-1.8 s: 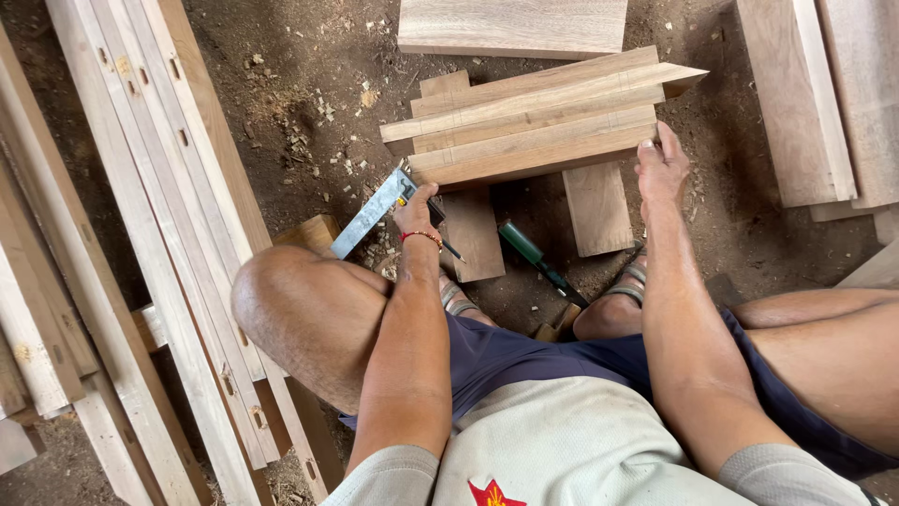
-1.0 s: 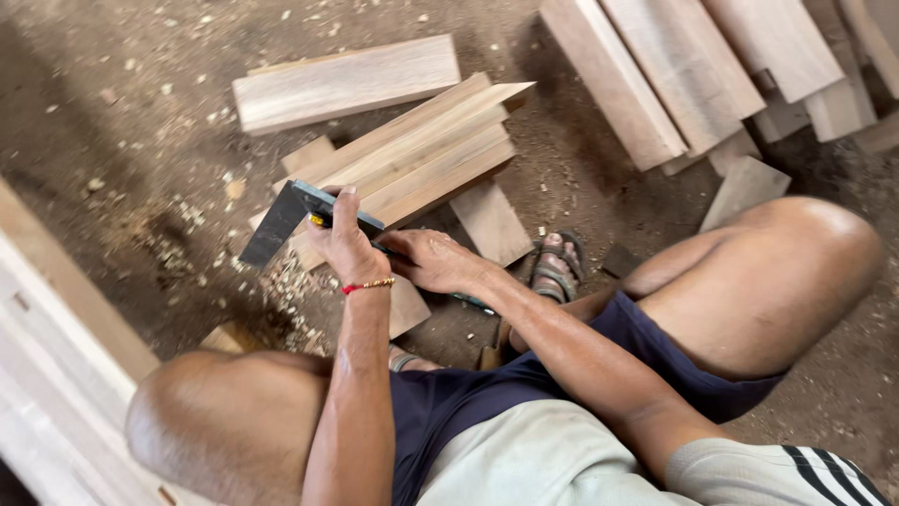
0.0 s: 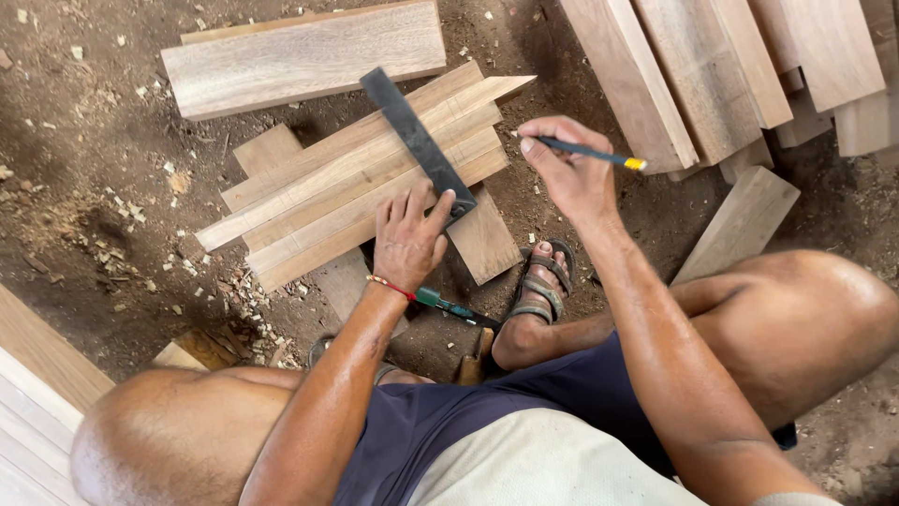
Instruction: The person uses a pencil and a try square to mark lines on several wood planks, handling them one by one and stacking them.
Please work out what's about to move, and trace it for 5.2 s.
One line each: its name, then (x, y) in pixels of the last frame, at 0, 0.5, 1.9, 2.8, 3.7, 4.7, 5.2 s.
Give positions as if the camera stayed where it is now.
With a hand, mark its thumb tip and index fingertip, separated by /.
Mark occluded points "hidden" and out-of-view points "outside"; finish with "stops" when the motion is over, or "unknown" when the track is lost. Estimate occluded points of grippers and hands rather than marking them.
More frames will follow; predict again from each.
dark pencil with yellow end: (580, 149) (525, 197) (507, 215) (509, 217) (522, 203) (511, 209) (540, 181)
right hand: (525, 144)/(523, 135) (492, 189)/(493, 181) (475, 206)/(472, 189) (477, 205)/(472, 190) (493, 196)/(488, 183) (484, 200)/(479, 184) (503, 184)/(501, 179)

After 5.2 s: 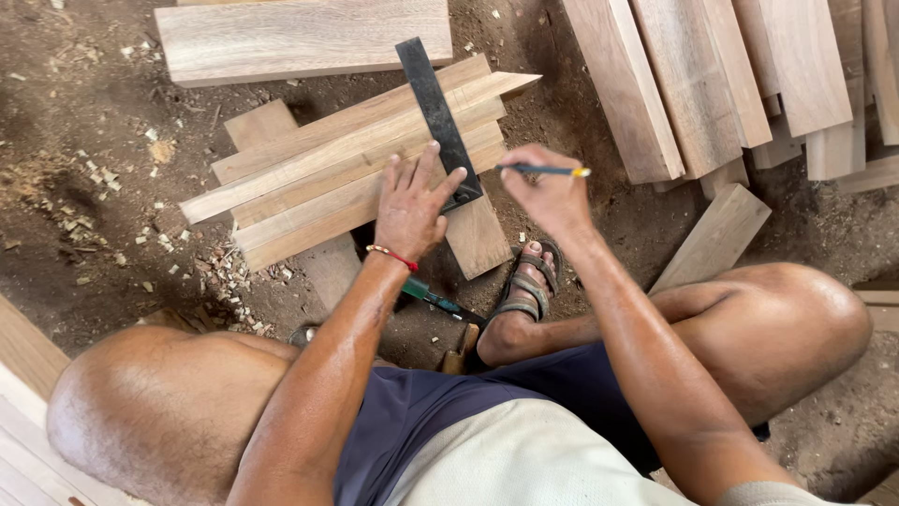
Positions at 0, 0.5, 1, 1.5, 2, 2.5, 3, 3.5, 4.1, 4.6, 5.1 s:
metal try square with black handle: (441, 126) (348, 142) (324, 173) (298, 188) (292, 185) stops
dark pencil with yellow end: (542, 170) (302, 225) (305, 237) (133, 349) (273, 292) (291, 283) (299, 277) (297, 272) (294, 272) (295, 277) (290, 269)
left hand: (437, 215)/(459, 172) (353, 206)/(342, 163) (330, 228)/(343, 217) (120, 299)/(166, 293) (270, 281)/(256, 257) (286, 272)/(273, 249) (294, 269)/(281, 247) (293, 264)/(281, 240) stops
right hand: (506, 170)/(503, 164) (380, 260)/(388, 249) (349, 260)/(355, 219) (362, 263)/(348, 232) (372, 248)/(343, 225) (376, 244)/(344, 223) stops

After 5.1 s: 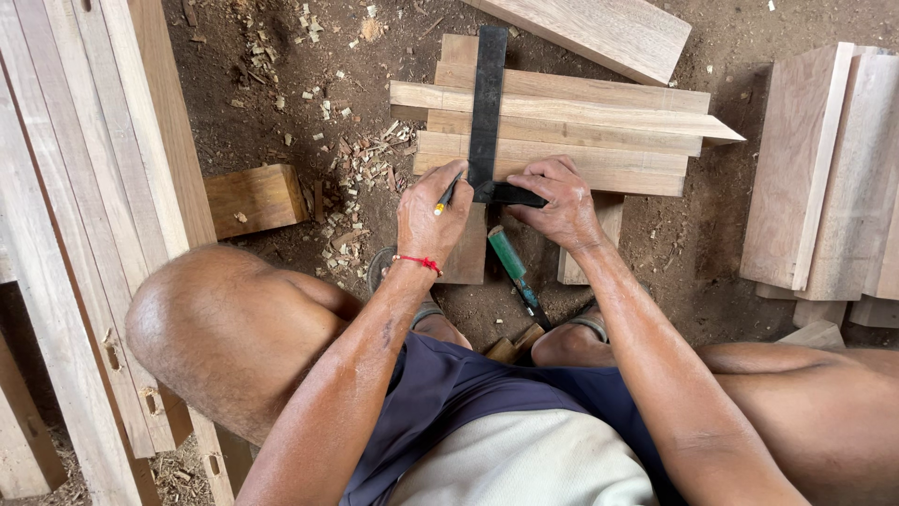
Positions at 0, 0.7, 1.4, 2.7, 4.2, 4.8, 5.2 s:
metal try square with black handle: (486, 121) (484, 117) (481, 118) (480, 116) (436, 110) stops
dark pencil with yellow end: (449, 191) (418, 193) (440, 188) (429, 197) (402, 176) stops
left hand: (460, 183)/(462, 163) (437, 183)/(440, 173) (451, 180)/(448, 159) (446, 188)/(448, 177) (411, 170)/(406, 149) (413, 169)/(409, 149) (416, 169)/(413, 150)
right hand: (512, 213)/(511, 182) (509, 212)/(510, 178) (505, 213)/(504, 178) (504, 212)/(504, 178) (465, 208)/(465, 175) stops

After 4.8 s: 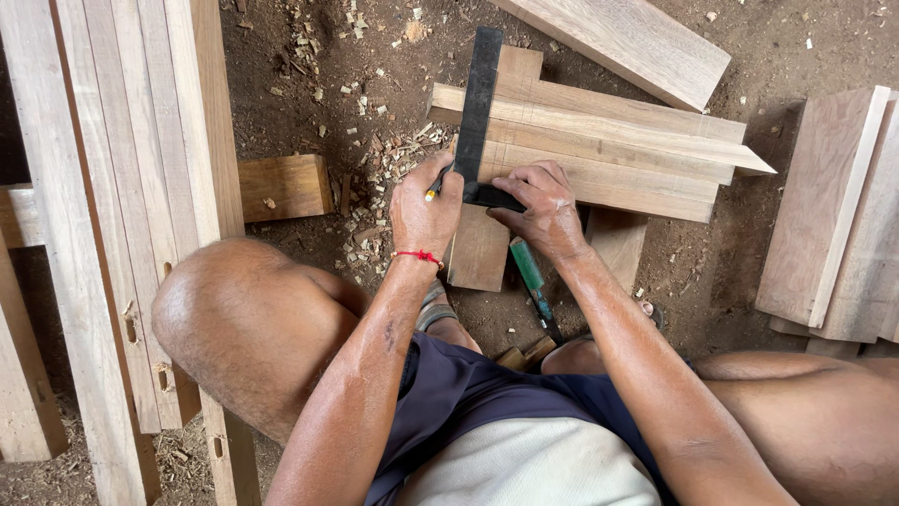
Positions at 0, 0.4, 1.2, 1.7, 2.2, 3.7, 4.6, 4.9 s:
metal try square with black handle: (475, 118) (475, 118) (473, 117) (499, 93) outside outside (415, 83) (685, 45)
dark pencil with yellow end: (438, 180) (439, 181) (434, 191) (476, 146) hidden outside (502, 47) (585, 129)
pale wood plank with grey streaks: (582, 194) (582, 194) (582, 194) (582, 194) (582, 213) outside stops
left hand: (450, 174)/(447, 154) (452, 174)/(450, 156) (449, 184)/(452, 169) (494, 153)/(491, 171) outside outside (404, 79)/(405, 37) (646, 170)/(632, 147)
right hand: (493, 216)/(497, 183) (493, 216)/(497, 183) (493, 217)/(495, 183) (507, 192)/(518, 158) (543, 239)/(580, 194) (867, 25)/(885, 8) outside outside

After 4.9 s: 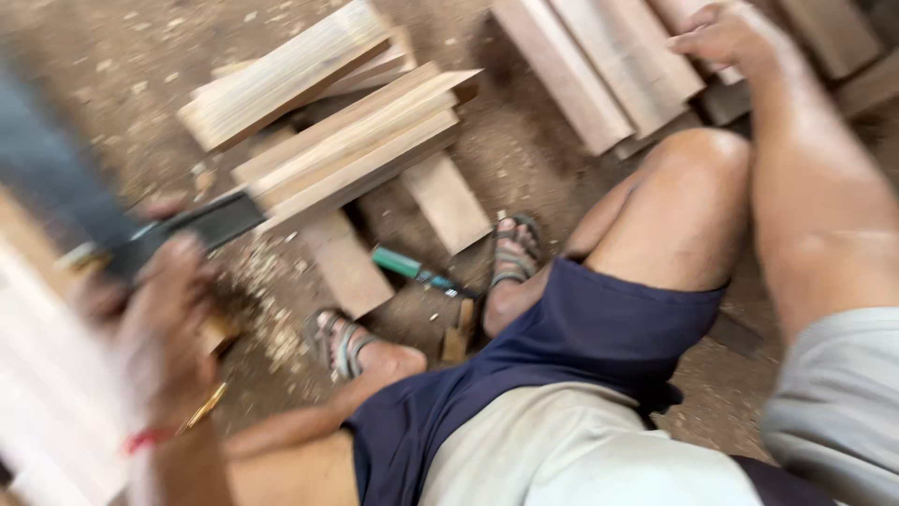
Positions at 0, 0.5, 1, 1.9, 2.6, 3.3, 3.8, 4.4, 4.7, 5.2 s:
metal try square with black handle: (87, 204) (426, 219) (427, 268) (399, 252) stops
dark pencil with yellow end: (95, 261) (401, 254) (407, 291) (376, 194) (217, 114) (241, 166) (305, 142) (177, 164) (166, 190) (206, 180)
wide reddish-brown wood plank: (559, 70) (559, 70) (559, 70) (570, 23) (267, 93) (304, 180) (369, 190) (252, 139) (217, 145) (253, 143)
left hand: (180, 239)/(177, 231) (408, 280)/(407, 274) (403, 310)/(401, 301) (380, 203)/(387, 193) (200, 97)/(263, 65) (243, 137)/(285, 166) (310, 133)/(349, 151) (164, 133)/(219, 139) (146, 153)/(196, 147) (198, 148)/(248, 170)
right hand: (675, 48)/(689, 39) (633, 38)/(639, 8) (637, 133)/(647, 122) (625, 82)/(625, 96) (372, 159)/(365, 165) (360, 202)/(341, 155) (299, 79)/(295, 47) (357, 165)/(363, 117) (497, 174)/(511, 186) (391, 186)/(414, 169)

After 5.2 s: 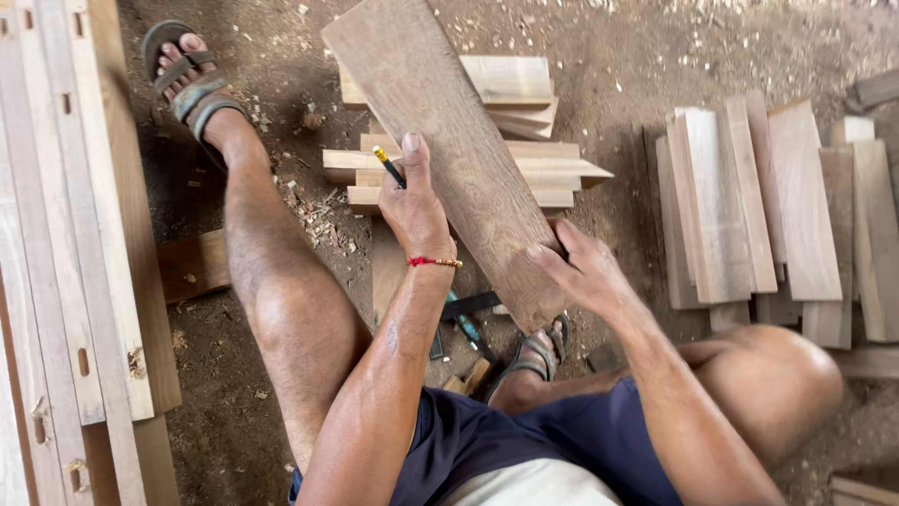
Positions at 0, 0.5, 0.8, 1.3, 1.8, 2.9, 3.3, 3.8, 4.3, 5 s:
dark pencil with yellow end: (391, 167) (527, 211) (558, 224) (526, 209) hidden (523, 216) (487, 232) (360, 234) (322, 216) (327, 220)
wide reddish-brown wood plank: (449, 157) (588, 193) (608, 198) (595, 191) (518, 196) (556, 228) (532, 258) (511, 241) (458, 233) (451, 215)
left hand: (411, 140)/(428, 176) (578, 233)/(571, 189) (593, 271)/(594, 202) (553, 216)/(533, 185) (513, 201)/(540, 213) (533, 220)/(541, 243) (495, 238)/(477, 235) (376, 226)/(355, 247) (338, 211)/(334, 225) (344, 218)/(341, 210)
right hand: (534, 250)/(544, 240) (610, 216)/(549, 223) (596, 222)/(571, 237) (591, 234)/(603, 219) (553, 262)/(549, 242) (596, 210)/(589, 177) (587, 224)/(560, 217) (576, 230)/(544, 227) (519, 228)/(495, 229) (563, 222)/(572, 210)

